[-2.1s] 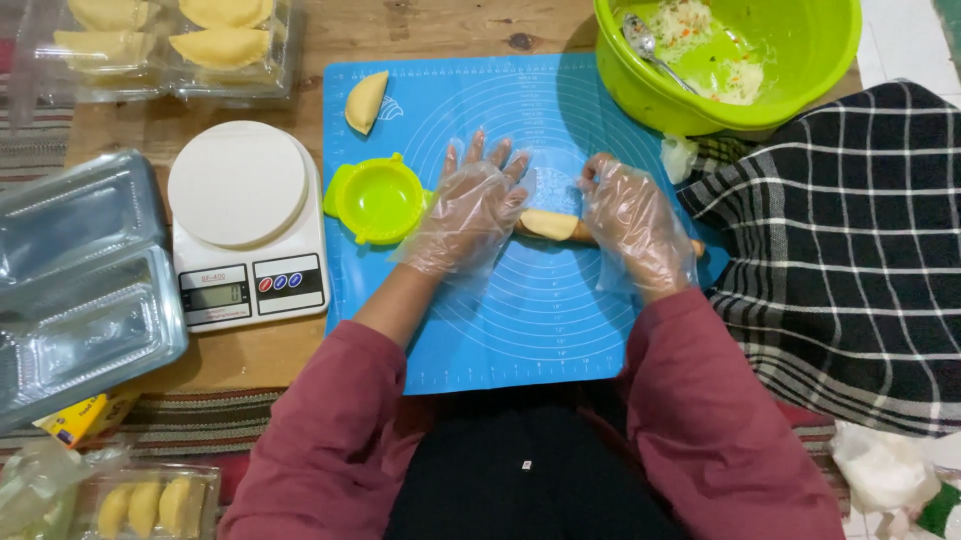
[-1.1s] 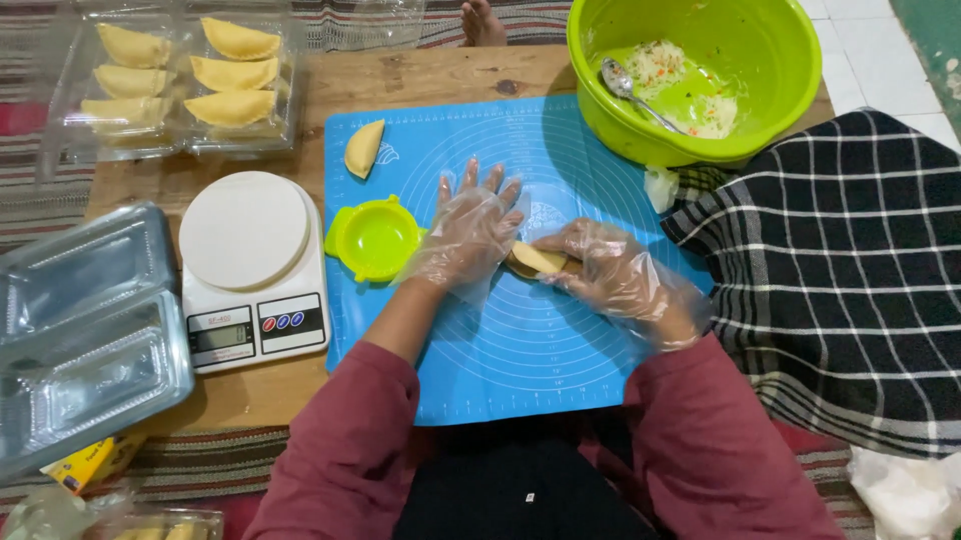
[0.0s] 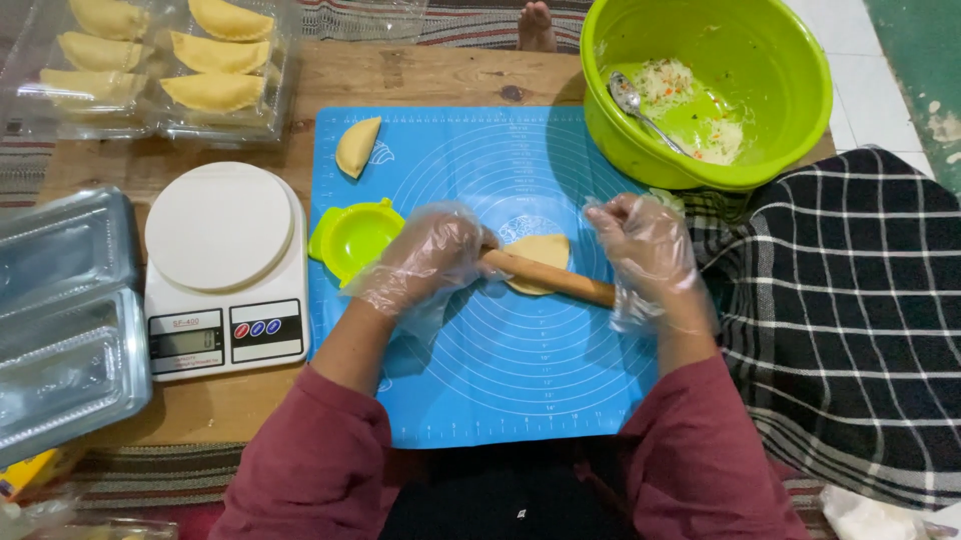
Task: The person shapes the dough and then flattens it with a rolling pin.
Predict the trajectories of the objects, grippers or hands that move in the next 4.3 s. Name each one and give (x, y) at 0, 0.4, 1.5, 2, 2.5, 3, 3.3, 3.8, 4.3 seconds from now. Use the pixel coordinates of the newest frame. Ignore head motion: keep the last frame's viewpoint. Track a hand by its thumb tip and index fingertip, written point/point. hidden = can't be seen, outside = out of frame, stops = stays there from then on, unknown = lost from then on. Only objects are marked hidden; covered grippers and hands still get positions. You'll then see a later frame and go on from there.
wooden rolling pin: (589, 289) (587, 251) (561, 245) (563, 237) (563, 224) (563, 216) (565, 215) (580, 223) (577, 221)
blue silicone baking mat: (508, 270) (508, 270) (508, 270) (508, 270) (508, 270) (508, 270) (508, 270) (508, 270) (531, 281)
left hand: (501, 283)/(485, 265) (495, 250)/(497, 223) (529, 199)/(524, 156) (526, 179)/(517, 139) (513, 158)/(502, 117) (508, 138)/(490, 95) (500, 135)/(501, 101) (539, 242)/(535, 221) (519, 228)/(527, 216)
right hand: (577, 225)/(593, 228) (580, 270)/(564, 236) (558, 218)/(582, 204) (564, 199)/(589, 194) (597, 172)/(594, 175) (583, 156)/(582, 164) (588, 167)/(579, 168) (578, 459)/(562, 392) (593, 419)/(593, 433)

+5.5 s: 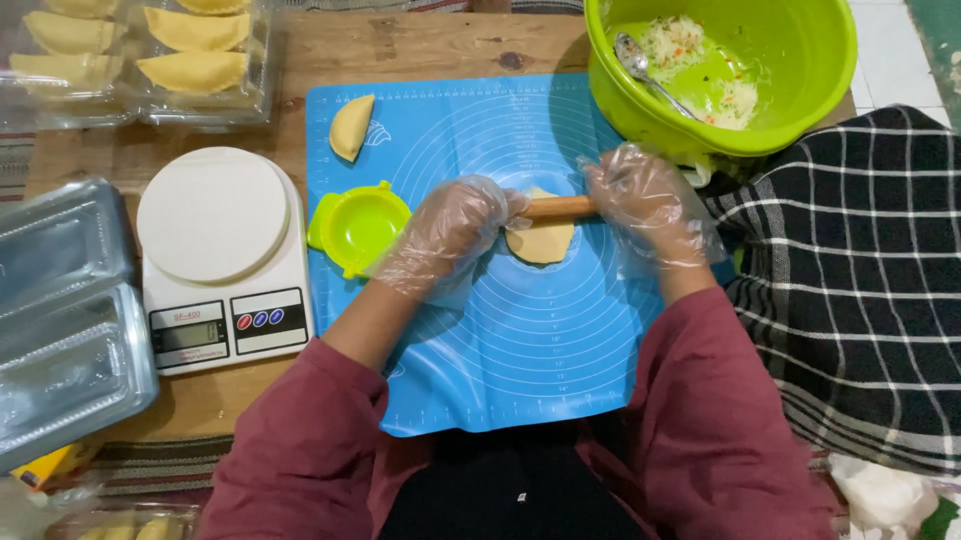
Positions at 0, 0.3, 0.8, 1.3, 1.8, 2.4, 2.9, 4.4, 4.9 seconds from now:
wooden rolling pin: (578, 206) (585, 212) (588, 221) (597, 230) (599, 244) (601, 259) (608, 281) (601, 295) (601, 295)
flat piece of pale yellow dough: (539, 229) (540, 227) (545, 226) (546, 224) (547, 228) (550, 229) (552, 232) (515, 239) (511, 231)
left hand: (524, 210)/(498, 224) (520, 224)/(505, 226) (512, 226)/(510, 226) (524, 243)/(527, 241) (530, 246)/(517, 251) (515, 272)/(512, 272) (529, 280)/(526, 312) (512, 229)/(512, 148) (495, 210)/(501, 197)
right hand: (581, 176)/(607, 183) (586, 182)/(611, 191) (590, 186)/(616, 187) (597, 195)/(620, 193) (592, 210)/(619, 224) (595, 219)/(625, 251) (596, 254)/(631, 272) (481, 240)/(482, 221) (487, 238)/(496, 193)

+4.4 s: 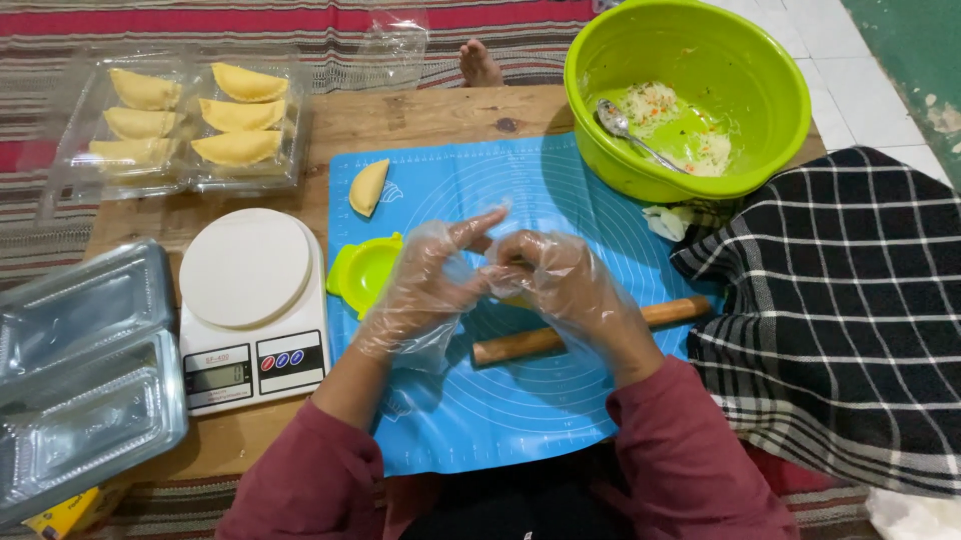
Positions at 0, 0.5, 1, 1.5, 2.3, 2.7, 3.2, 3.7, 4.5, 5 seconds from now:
wooden rolling pin: (592, 330) (592, 330) (592, 330) (592, 330) (592, 330) (598, 314) (577, 281) (585, 271) (576, 253) (569, 257)
flat piece of pale yellow dough: (514, 282) (511, 275) (522, 247) (538, 264) (544, 281) (545, 277) (545, 277) (551, 269) (548, 265) (546, 283)
left hand: (513, 274)/(510, 205) (497, 258)/(502, 246) (502, 244)/(492, 237) (515, 254)/(505, 263) (510, 267)/(498, 261) (489, 261)/(478, 259) (548, 279)/(529, 236) (547, 265)/(523, 225) (518, 226)/(508, 186) (504, 209)/(492, 173)
right hand: (486, 285)/(486, 268) (491, 282)/(498, 243) (531, 255)/(527, 254) (553, 246)/(553, 253) (581, 296)/(588, 274) (575, 332)/(578, 317) (568, 278)/(578, 259) (592, 248)/(587, 240) (599, 216)/(585, 208) (602, 202)/(589, 197)

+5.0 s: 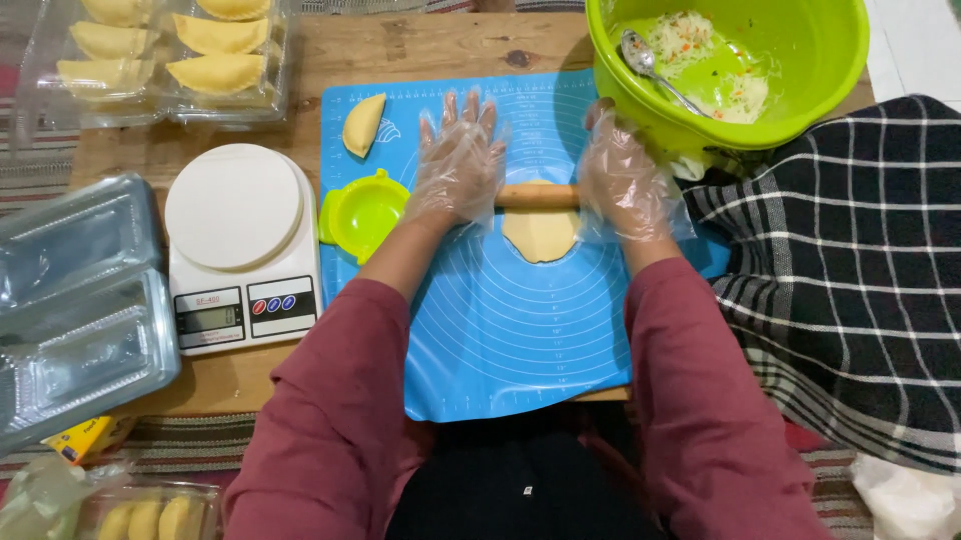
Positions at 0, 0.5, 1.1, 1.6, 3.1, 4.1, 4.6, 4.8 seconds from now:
wooden rolling pin: (568, 197) (573, 203) (579, 224) (576, 238) (590, 269) (597, 278) stops
left hand: (501, 141)/(490, 100) (509, 149)/(494, 105) (529, 215)/(520, 167) (537, 246)/(533, 197) (515, 304)/(539, 264) (537, 309)/(538, 261) (548, 196)/(532, 156) (546, 179)/(538, 164)
right hand: (607, 135)/(593, 129) (591, 138)/(582, 144) (588, 203)/(587, 189) (585, 213)/(600, 219) (606, 272)/(581, 261) (584, 217)/(591, 204) (552, 183)/(562, 187) (537, 188)/(552, 169)

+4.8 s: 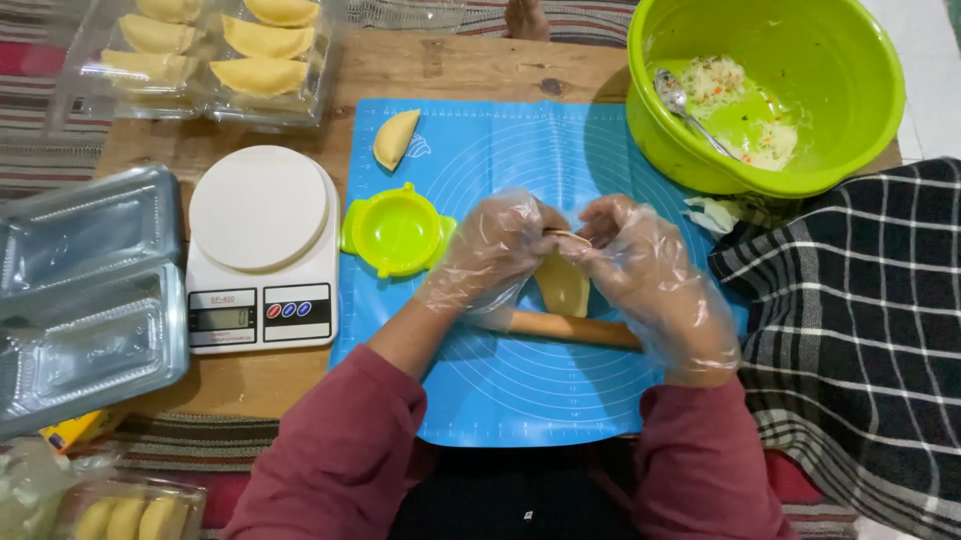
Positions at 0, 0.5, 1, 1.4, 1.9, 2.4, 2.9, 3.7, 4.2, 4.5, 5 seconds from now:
wooden rolling pin: (607, 333) (607, 333) (607, 333) (607, 333) (610, 319) (618, 266) (613, 259) (610, 253) (608, 246) (606, 249) (599, 253)
flat piece of pale yellow dough: (563, 273) (560, 238) (574, 256) (571, 259) (578, 255) (578, 255) (582, 249) (581, 249) (578, 241) (576, 242) (570, 247)
left hand: (569, 237)/(561, 219) (564, 204)/(553, 224) (547, 230)/(539, 244) (545, 227)/(541, 232) (529, 165)/(520, 167) (581, 209)/(568, 167) (572, 194)/(552, 149) (564, 171)/(541, 136) (556, 148)/(540, 107) (556, 154)/(541, 111) (558, 200)/(546, 154)
right hand: (561, 250)/(576, 230) (589, 247)/(574, 239) (612, 235)/(610, 232) (619, 240)/(635, 237) (601, 336)/(595, 303) (608, 263)/(616, 244) (639, 206)/(663, 234) (665, 214)/(659, 211) (659, 206)/(642, 188) (645, 211)/(637, 199) (632, 232)/(632, 208)

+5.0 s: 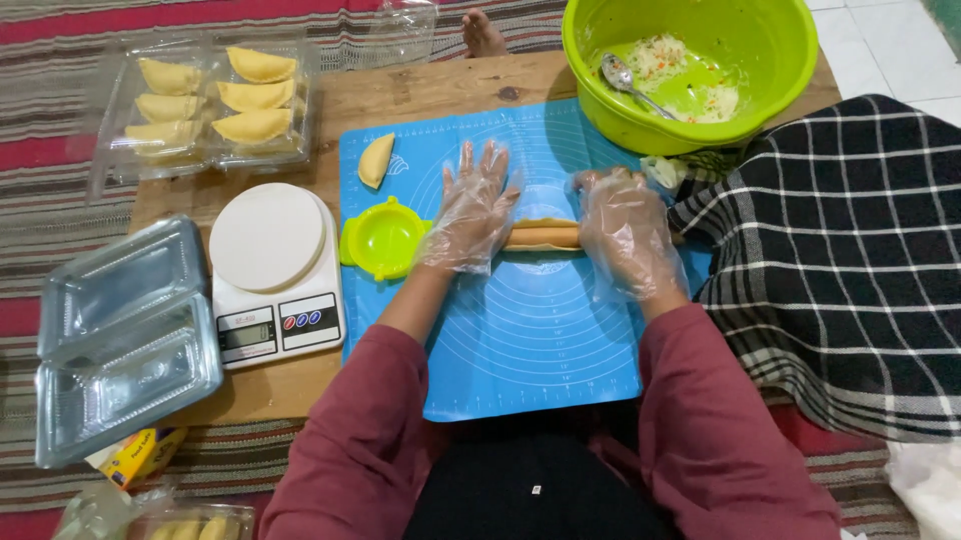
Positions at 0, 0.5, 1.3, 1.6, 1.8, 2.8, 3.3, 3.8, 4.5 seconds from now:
wooden rolling pin: (572, 237) (571, 234) (564, 231) (564, 227) (567, 224) (567, 224) (577, 227) (578, 218) (575, 205)
left hand: (522, 192)/(505, 153) (534, 210)/(514, 159) (512, 200)/(494, 204) (518, 189)/(502, 193) (516, 188)/(512, 187) (533, 198)/(512, 202) (537, 200)/(525, 175) (530, 177)/(517, 144) (521, 148)/(507, 119)
right hand: (595, 211)/(592, 189) (572, 191)/(586, 182) (523, 278)/(524, 272) (571, 187)/(595, 202) (556, 201)/(564, 196) (530, 206)/(560, 192) (577, 178)/(607, 195) (582, 162)/(596, 173) (584, 124)/(606, 156)

